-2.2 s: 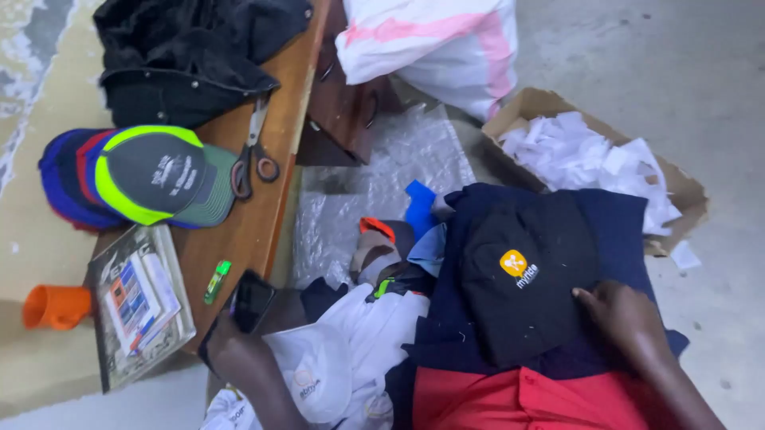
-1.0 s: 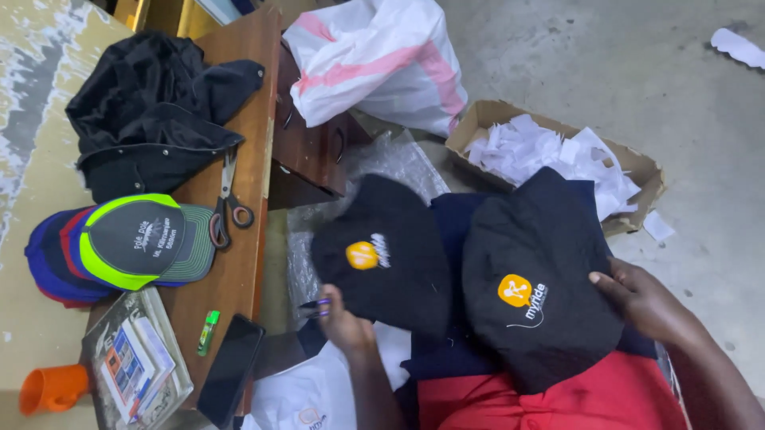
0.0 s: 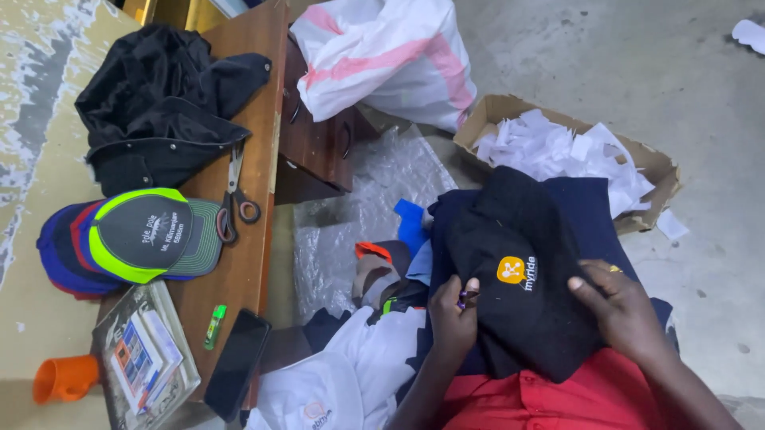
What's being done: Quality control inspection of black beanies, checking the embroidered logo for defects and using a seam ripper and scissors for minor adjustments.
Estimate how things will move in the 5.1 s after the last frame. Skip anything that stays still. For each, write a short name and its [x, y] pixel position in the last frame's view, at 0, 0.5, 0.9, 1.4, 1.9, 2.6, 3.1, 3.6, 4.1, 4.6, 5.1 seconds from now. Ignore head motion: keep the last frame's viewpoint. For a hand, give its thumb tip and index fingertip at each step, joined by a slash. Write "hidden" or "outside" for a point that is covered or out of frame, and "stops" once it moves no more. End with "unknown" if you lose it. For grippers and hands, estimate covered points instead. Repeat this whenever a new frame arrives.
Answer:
black cap with orange myride logo: [524, 272] [508, 281] [517, 276] [523, 269] [546, 255] [554, 260] [557, 266] [562, 271] [569, 270] stops
purple seam ripper (thread snips): [464, 299] [448, 309] [464, 314] [476, 307] [456, 293] [505, 295] [504, 297] [501, 302] [508, 302] [513, 303] [516, 306]
left hand: [474, 283]/[463, 302] [461, 290]/[475, 282] [469, 292]/[463, 317] [482, 289]/[474, 309] [477, 286]/[444, 257] [512, 302]/[503, 277] [511, 304]/[505, 280] [511, 306]/[510, 285] [511, 306]/[508, 284] [515, 310]/[509, 282] [518, 311]/[514, 286]
right hand: [575, 284]/[563, 273] [551, 294]/[539, 315] [568, 301]/[549, 275] [564, 280]/[560, 285] [565, 292]/[556, 271] [568, 298]/[556, 273] [561, 335]/[563, 305] [576, 326]/[572, 303] [567, 319]/[550, 297] [572, 319]/[554, 290] [570, 325]/[556, 302]

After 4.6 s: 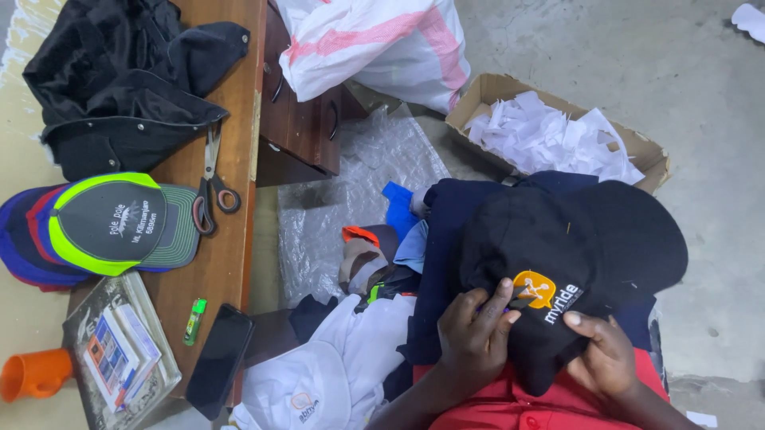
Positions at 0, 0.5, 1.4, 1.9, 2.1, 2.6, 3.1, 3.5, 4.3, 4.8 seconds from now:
black cap with orange myride logo: [564, 270] [565, 272] [565, 271] [561, 270] [562, 270] [553, 275] stops
purple seam ripper (thread snips): [509, 305] [512, 308] [500, 303] [493, 297] stops
left hand: [512, 311]/[506, 283] [515, 313]/[512, 287] [507, 303]/[509, 287] [507, 303]/[510, 290] [503, 300]/[510, 291] [504, 307]/[513, 302] [499, 305]/[512, 299] [500, 304]/[510, 300] [501, 308]/[511, 298] [505, 306]/[515, 296]
right hand: [566, 316]/[548, 285] [563, 321]/[550, 297] [568, 316]/[551, 283] [572, 317]/[551, 284] [569, 321]/[549, 289] [571, 324]/[542, 289] [568, 328]/[544, 291] stops

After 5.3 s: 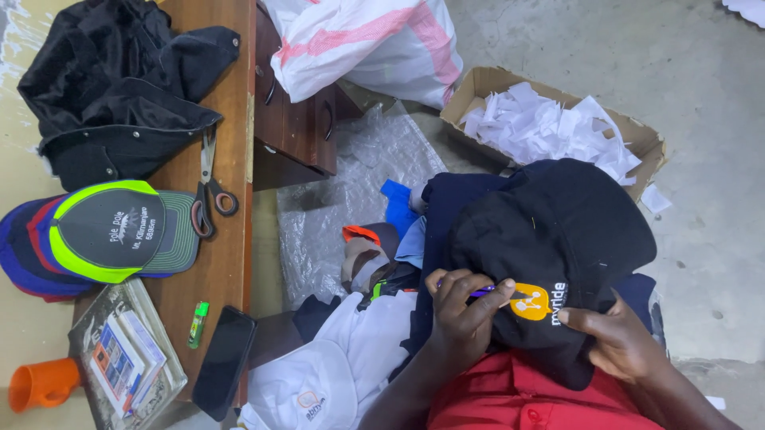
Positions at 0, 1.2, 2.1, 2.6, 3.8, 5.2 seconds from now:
black cap with orange myride logo: [550, 263] [548, 263] [564, 258] [565, 258] [560, 258] [544, 260]
purple seam ripper (thread snips): [488, 293] [490, 291] [511, 306] [508, 305] [507, 308] [496, 315]
left hand: [501, 289]/[511, 286] [509, 290]/[515, 285] [521, 321]/[515, 293] [518, 320]/[516, 289] [514, 310]/[512, 292] [518, 325]/[522, 302]
right hand: [556, 313]/[547, 278] [553, 315]/[548, 281] [558, 312]/[552, 290] [559, 321]/[555, 291] [554, 310]/[550, 276] [592, 267]/[574, 258]

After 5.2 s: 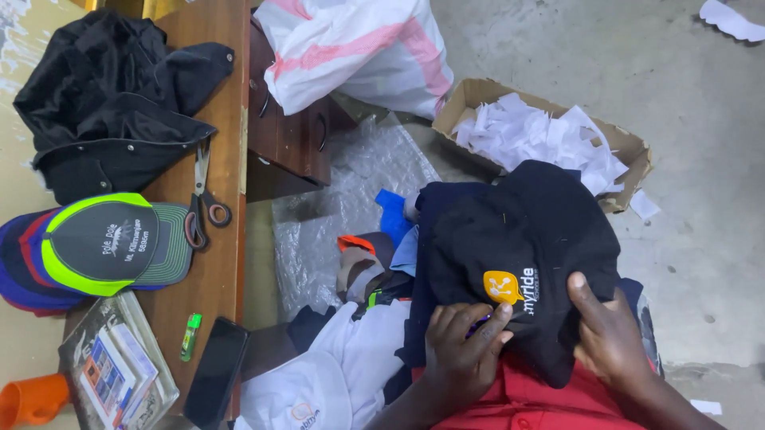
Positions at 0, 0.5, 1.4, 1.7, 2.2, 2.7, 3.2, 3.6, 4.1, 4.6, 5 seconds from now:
left hand: [505, 330]/[507, 307] [508, 323]/[509, 306] [509, 323]/[510, 307] [511, 323]/[510, 307] [504, 324]/[502, 298] [502, 323]/[504, 301] [505, 322]/[507, 303] [506, 319]/[506, 304] [500, 318]/[501, 300] [507, 314]/[510, 308] [495, 310]/[491, 292]
right hand: [575, 271]/[559, 262] [570, 273]/[546, 264] [573, 291]/[557, 263] [570, 290]/[559, 269] [576, 309]/[569, 272] [581, 282]/[567, 263] [571, 308]/[574, 273] [550, 310]/[544, 269] [558, 303]/[549, 261] [556, 302]/[544, 267] [552, 333]/[545, 301]

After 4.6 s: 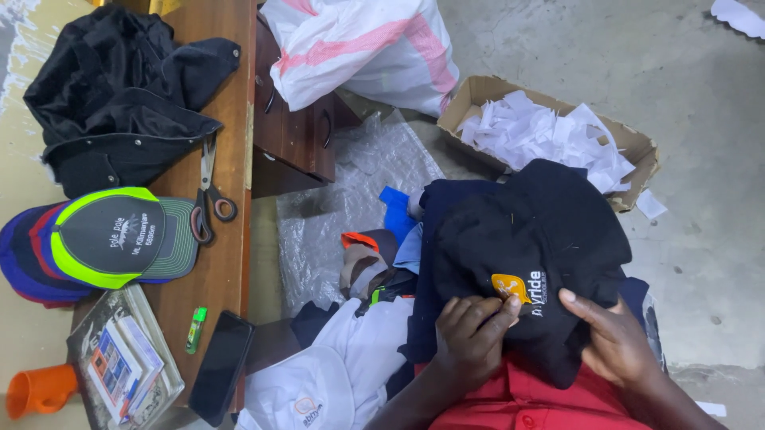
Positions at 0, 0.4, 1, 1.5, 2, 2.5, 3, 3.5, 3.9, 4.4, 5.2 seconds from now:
left hand: [512, 309]/[516, 302] [500, 305]/[497, 286] [506, 309]/[505, 293] [505, 310]/[500, 293] [507, 314]/[503, 299] [502, 309]/[504, 293] [511, 307]/[512, 303] stops
right hand: [562, 298]/[550, 263] [557, 330]/[550, 298] [569, 334]/[562, 302] [554, 333]/[555, 306] [555, 310]/[549, 274] [555, 313]/[553, 280] [561, 299]/[549, 264] [552, 301]/[543, 266] [554, 303]/[554, 257] [555, 305]/[557, 259] [551, 309]/[559, 259]

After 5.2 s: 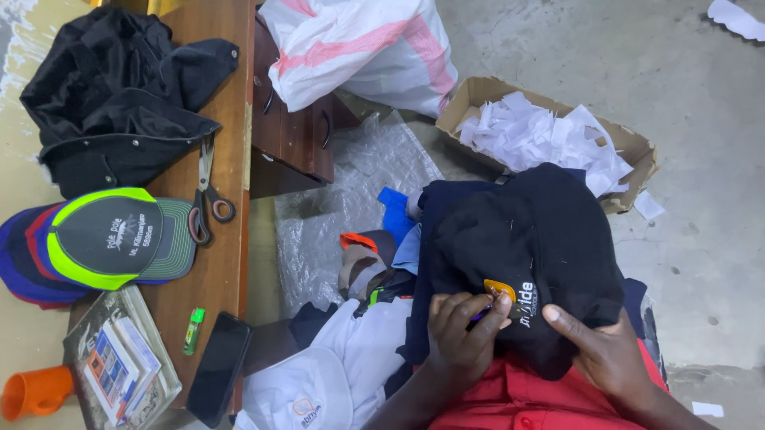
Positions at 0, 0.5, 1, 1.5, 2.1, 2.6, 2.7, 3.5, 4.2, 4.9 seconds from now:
right hand: [548, 309]/[556, 260] [550, 312]/[555, 260] [551, 313]/[560, 260] [558, 328]/[551, 294] [546, 315]/[549, 265] [545, 319]/[548, 280] [544, 319]/[545, 282] [543, 322]/[543, 283] [571, 329]/[545, 317] [540, 324]/[538, 294]

